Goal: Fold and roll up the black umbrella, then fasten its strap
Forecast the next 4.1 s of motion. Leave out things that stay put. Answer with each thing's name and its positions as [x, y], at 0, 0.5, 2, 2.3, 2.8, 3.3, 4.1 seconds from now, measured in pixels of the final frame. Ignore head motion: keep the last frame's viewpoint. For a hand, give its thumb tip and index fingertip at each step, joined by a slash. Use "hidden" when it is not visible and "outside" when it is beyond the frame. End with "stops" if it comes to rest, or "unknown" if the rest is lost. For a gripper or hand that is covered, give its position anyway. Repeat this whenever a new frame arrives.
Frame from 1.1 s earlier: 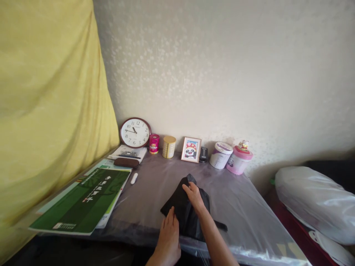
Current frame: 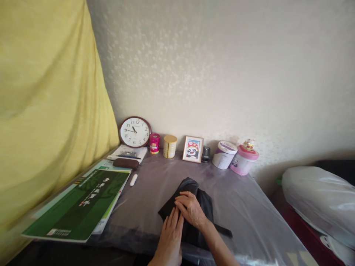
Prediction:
left hand: [174, 251]/[182, 213] [174, 249]/[181, 211] [173, 245]/[178, 209] [174, 247]/[178, 209] [171, 241]/[172, 218] [175, 247]/[185, 214] [173, 247]/[178, 210]
right hand: [177, 202]/[173, 204] [184, 181]/[181, 183] [203, 190]/[201, 196] [189, 182]/[188, 185] [179, 187]/[178, 185] [175, 196]/[171, 197] [192, 179]/[189, 177]

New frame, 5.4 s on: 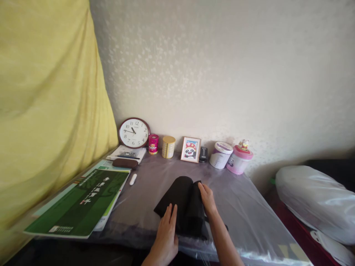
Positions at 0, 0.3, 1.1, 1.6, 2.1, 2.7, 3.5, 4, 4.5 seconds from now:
black folding umbrella: [182, 206] [180, 205] [179, 205] [179, 206] [179, 206] [179, 205] [178, 203] [177, 203] [175, 203]
left hand: [170, 239]/[175, 207] [170, 239]/[174, 210] [173, 237]/[182, 208] [168, 236]/[175, 207] [168, 235]/[173, 204] [167, 232]/[173, 204] [167, 236]/[173, 205] [167, 235]/[172, 205] [168, 233]/[172, 213]
right hand: [199, 183]/[196, 188] [187, 179]/[186, 179] [175, 187]/[171, 188] [177, 185]/[173, 185] [204, 188]/[201, 189] [203, 194]/[202, 197] [193, 177]/[192, 183] [182, 177]/[183, 176] [175, 186]/[172, 184]

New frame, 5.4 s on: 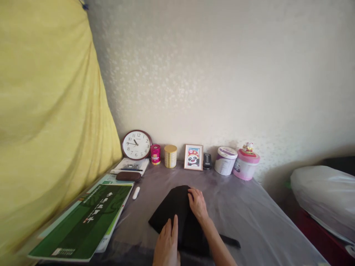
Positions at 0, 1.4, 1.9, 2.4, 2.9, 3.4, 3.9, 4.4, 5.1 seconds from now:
black folding umbrella: [179, 217] [189, 214] [194, 221] stops
left hand: [169, 255]/[176, 216] [177, 239]/[174, 215] [178, 248]/[176, 215] [179, 249]/[177, 216] [178, 252]/[176, 225] [181, 255]/[183, 219] [177, 261]/[182, 219] [178, 257]/[182, 219] [179, 258]/[182, 218]

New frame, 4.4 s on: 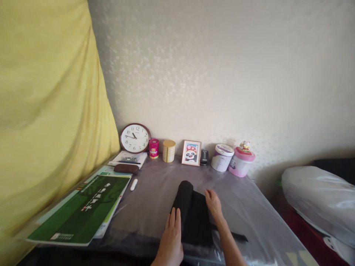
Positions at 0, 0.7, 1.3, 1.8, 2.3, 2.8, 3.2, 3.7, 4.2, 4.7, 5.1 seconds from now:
left hand: [173, 245]/[179, 211] [174, 246]/[178, 210] [174, 243]/[174, 213] [172, 244]/[173, 217] [177, 236]/[178, 210] [176, 241]/[177, 209] [172, 241]/[175, 209] [171, 241]/[175, 208] [170, 244]/[173, 210] [170, 241]/[171, 205] [169, 243]/[171, 212]
right hand: [205, 192]/[203, 191] [196, 198]/[195, 196] [177, 195]/[178, 192] [174, 200]/[171, 200] [176, 198]/[171, 200] [179, 188]/[175, 189] [202, 190]/[200, 189] [198, 205]/[198, 203] [179, 194]/[180, 191] [175, 196]/[173, 199] [174, 202]/[170, 203]

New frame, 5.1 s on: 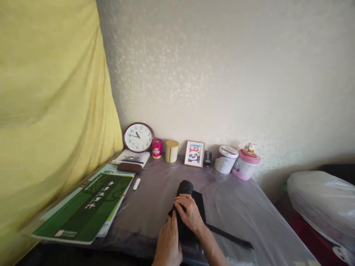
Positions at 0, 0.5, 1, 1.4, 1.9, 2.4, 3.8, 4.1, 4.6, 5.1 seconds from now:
right hand: [177, 203]/[173, 204] [180, 187]/[175, 190] [202, 190]/[200, 190] [204, 207]/[201, 208] [189, 198]/[189, 194] [180, 200]/[182, 194] [175, 206]/[172, 203] [178, 199]/[174, 198] [179, 184]/[175, 186] [204, 196]/[199, 196]

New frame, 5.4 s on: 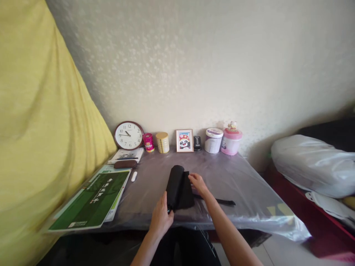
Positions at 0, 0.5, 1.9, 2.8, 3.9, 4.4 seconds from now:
left hand: [168, 210]/[165, 192] [169, 210]/[165, 192] [169, 211]/[166, 191] [171, 223]/[169, 202] unknown
right hand: [189, 176]/[188, 176] [179, 179]/[180, 173] unknown

